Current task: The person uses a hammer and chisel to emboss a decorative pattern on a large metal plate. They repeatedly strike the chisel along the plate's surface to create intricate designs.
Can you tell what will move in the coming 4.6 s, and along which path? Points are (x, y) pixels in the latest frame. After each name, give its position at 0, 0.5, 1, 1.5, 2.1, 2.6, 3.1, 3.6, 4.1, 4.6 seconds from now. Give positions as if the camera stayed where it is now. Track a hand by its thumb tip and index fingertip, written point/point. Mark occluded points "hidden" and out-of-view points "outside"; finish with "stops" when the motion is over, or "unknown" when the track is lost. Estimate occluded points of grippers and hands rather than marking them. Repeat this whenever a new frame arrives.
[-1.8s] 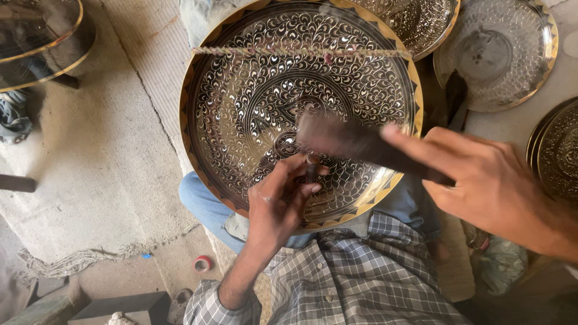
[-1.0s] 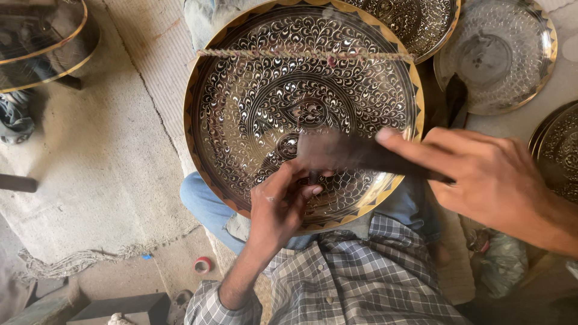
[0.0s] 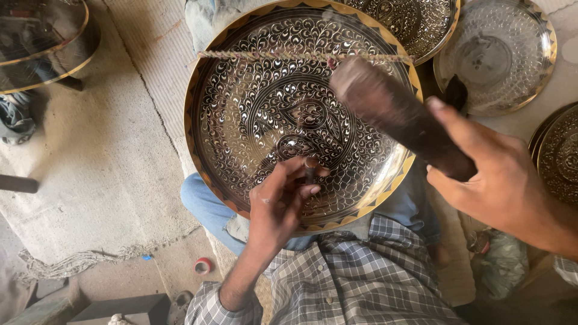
dark wooden mallet: (402, 117) (388, 143) (392, 129) (380, 139) (385, 136) (378, 154) (386, 148) (425, 309) (413, 304) (476, 226)
small metal chisel: (310, 172) (312, 168) (308, 167) (312, 169) (314, 166) (314, 172) (309, 171) (281, 164) (292, 165) (301, 172)
left hand: (309, 183)/(311, 160) (314, 177)/(311, 153) (313, 178)/(312, 157) (314, 178)/(312, 156) (317, 178)/(315, 154) (317, 178)/(319, 153) (313, 180)/(312, 156) (296, 177)/(281, 152) (307, 179)/(291, 153) (313, 184)/(300, 160)
right hand: (427, 170)/(420, 110) (440, 168)/(411, 122) (427, 169)/(422, 114) (424, 173)/(402, 121) (426, 173)/(404, 122) (434, 175)/(401, 122) (433, 180)/(412, 123) (448, 213)/(475, 175) (436, 233)/(463, 206) (402, 212)/(422, 191)

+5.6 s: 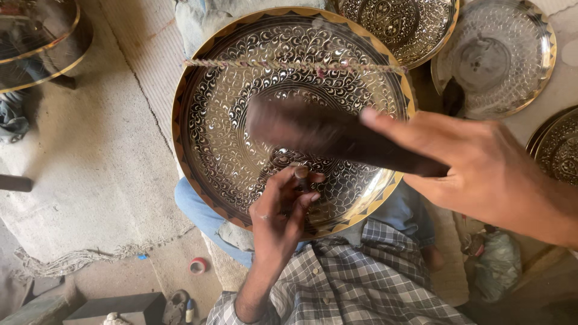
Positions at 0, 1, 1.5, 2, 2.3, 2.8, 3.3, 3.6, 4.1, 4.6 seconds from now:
dark wooden mallet: (345, 138) (343, 135) (344, 157) (350, 126) (401, 117) (273, 269) (377, 236) (493, 233) (506, 251) (458, 244)
small metal chisel: (303, 180) (292, 178) (294, 185) (297, 179) (268, 183) (297, 193) (327, 203) (344, 209) (347, 232) (349, 236)
left hand: (309, 194)/(300, 174) (303, 190)/(293, 170) (305, 190)/(292, 169) (304, 190)/(296, 166) (289, 191)/(267, 173) (270, 209)/(247, 187) (304, 212)/(303, 179) (337, 223)/(359, 194) (333, 241)/(366, 227) (335, 245)/(367, 231)
right hand: (409, 173)/(360, 132) (404, 160)/(365, 129) (409, 161)/(361, 124) (411, 163)/(362, 117) (388, 199)/(386, 120) (408, 245)/(455, 154) (422, 271)/(476, 183) (416, 232)/(477, 196) (431, 252)/(454, 245) (418, 252)/(451, 238)

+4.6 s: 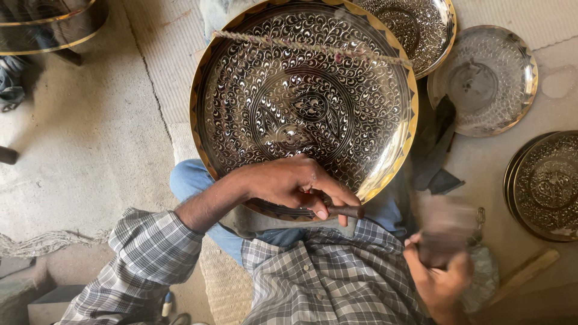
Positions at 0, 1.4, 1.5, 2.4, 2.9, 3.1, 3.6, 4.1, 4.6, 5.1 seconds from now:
dark wooden mallet: (444, 235) (404, 213) (425, 203) (400, 208) (452, 231) (429, 197) (399, 212) (418, 200) (429, 182) (406, 192)
small metal chisel: (343, 211) (346, 200) (348, 201) (347, 204) (343, 176) (346, 184) (346, 200) (351, 195) stops
left hand: (329, 219)/(361, 208) (324, 203)/(365, 193) (326, 209)/(364, 194) (323, 205)/(365, 196) (334, 190)/(358, 164) (335, 200)/(361, 173) (308, 198)/(363, 192) (332, 203)/(366, 183) (333, 203)/(367, 181) (313, 201)/(363, 184)
right hand: (406, 241)/(439, 227) (414, 233)/(428, 201) (412, 231)/(431, 201) (413, 229)/(428, 199) (393, 221)/(424, 201) (387, 219)/(405, 209) (408, 222)/(427, 207) (408, 224)/(425, 201) (410, 218)/(421, 188) (409, 220)/(419, 188)

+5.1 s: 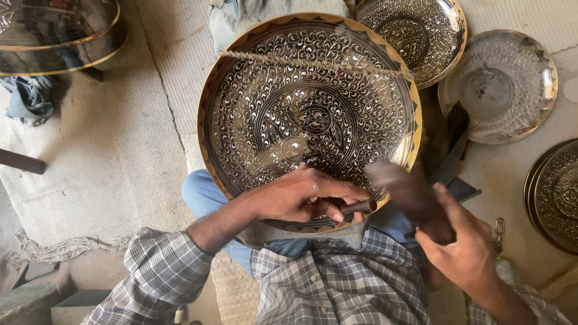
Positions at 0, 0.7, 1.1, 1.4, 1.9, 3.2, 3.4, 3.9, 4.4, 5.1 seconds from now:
dark wooden mallet: (413, 201) (424, 195) (467, 190) (455, 194) (408, 183) (445, 168) (422, 181) (447, 171) (405, 160) (377, 165)
small metal chisel: (356, 208) (351, 189) (352, 195) (353, 194) (355, 193) (356, 192) (340, 178) stops
left hand: (317, 211)/(367, 195) (343, 206)/(362, 176) (340, 208)/(363, 184) (343, 209)/(365, 183) (345, 208)/(366, 179) (343, 203)/(364, 180) (335, 185)/(355, 169) (330, 186)/(347, 166) (326, 181)/(344, 161) (330, 182)/(346, 165)
right hand: (417, 230)/(426, 198) (421, 221)/(451, 182) (419, 221)/(451, 195) (424, 221)/(464, 192) (418, 215)/(439, 167) (423, 209)/(432, 167) (412, 210)/(428, 180) (406, 205)/(436, 184) (426, 204)/(448, 160) (426, 192)/(405, 148)

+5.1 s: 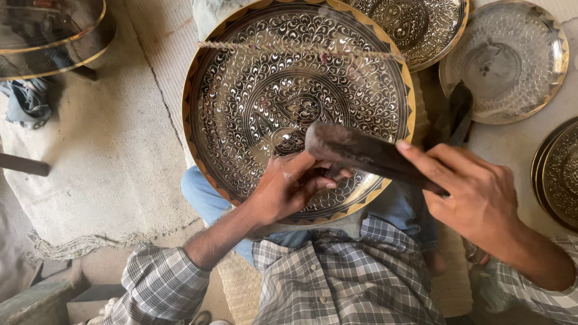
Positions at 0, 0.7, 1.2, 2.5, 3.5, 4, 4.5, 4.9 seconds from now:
dark wooden mallet: (375, 158) (402, 136) (374, 158) (402, 123) (410, 107) (380, 141) (499, 174) (457, 173)
small metal chisel: (332, 172) (336, 168) (334, 173) (331, 159) (336, 160) (334, 163) (285, 142) (339, 182)
left hand: (326, 179)/(341, 160) (326, 180)/(339, 157) (328, 181)/(338, 161) (326, 173)/(328, 149) (325, 173)/(335, 147) (324, 174)/(338, 146) (287, 161)/(291, 131) (339, 205)/(350, 164)
right hand: (427, 184)/(403, 140) (422, 185)/(430, 117) (439, 184)/(408, 144) (422, 173)/(434, 110) (421, 174)/(434, 98) (437, 163)/(408, 118) (422, 187)/(469, 150) (407, 206)/(429, 182)

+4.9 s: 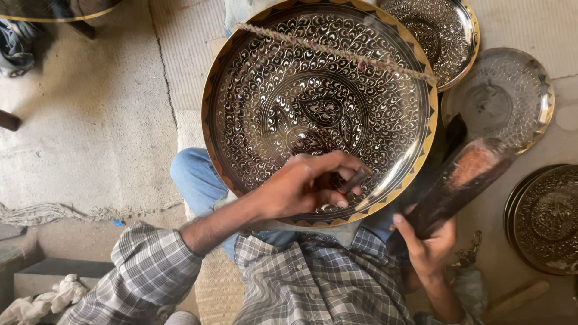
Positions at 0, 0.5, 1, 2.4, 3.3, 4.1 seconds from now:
dark wooden mallet: (452, 194) (503, 254) (434, 239) (415, 221) (422, 207) (406, 179)
small metal chisel: (353, 181) (364, 221) (364, 220) (362, 217) (360, 185) (359, 190)
left hand: (349, 204)/(368, 166) (345, 232)/(382, 215) (346, 231)/(384, 214) (349, 224)/(381, 214) (350, 202)/(364, 173) (343, 201)/(369, 177)
right hand: (400, 217)/(424, 198) (427, 252)/(478, 225) (429, 262)/(454, 251) (439, 243)/(447, 225) (422, 228)/(453, 199) (432, 214)/(435, 169)

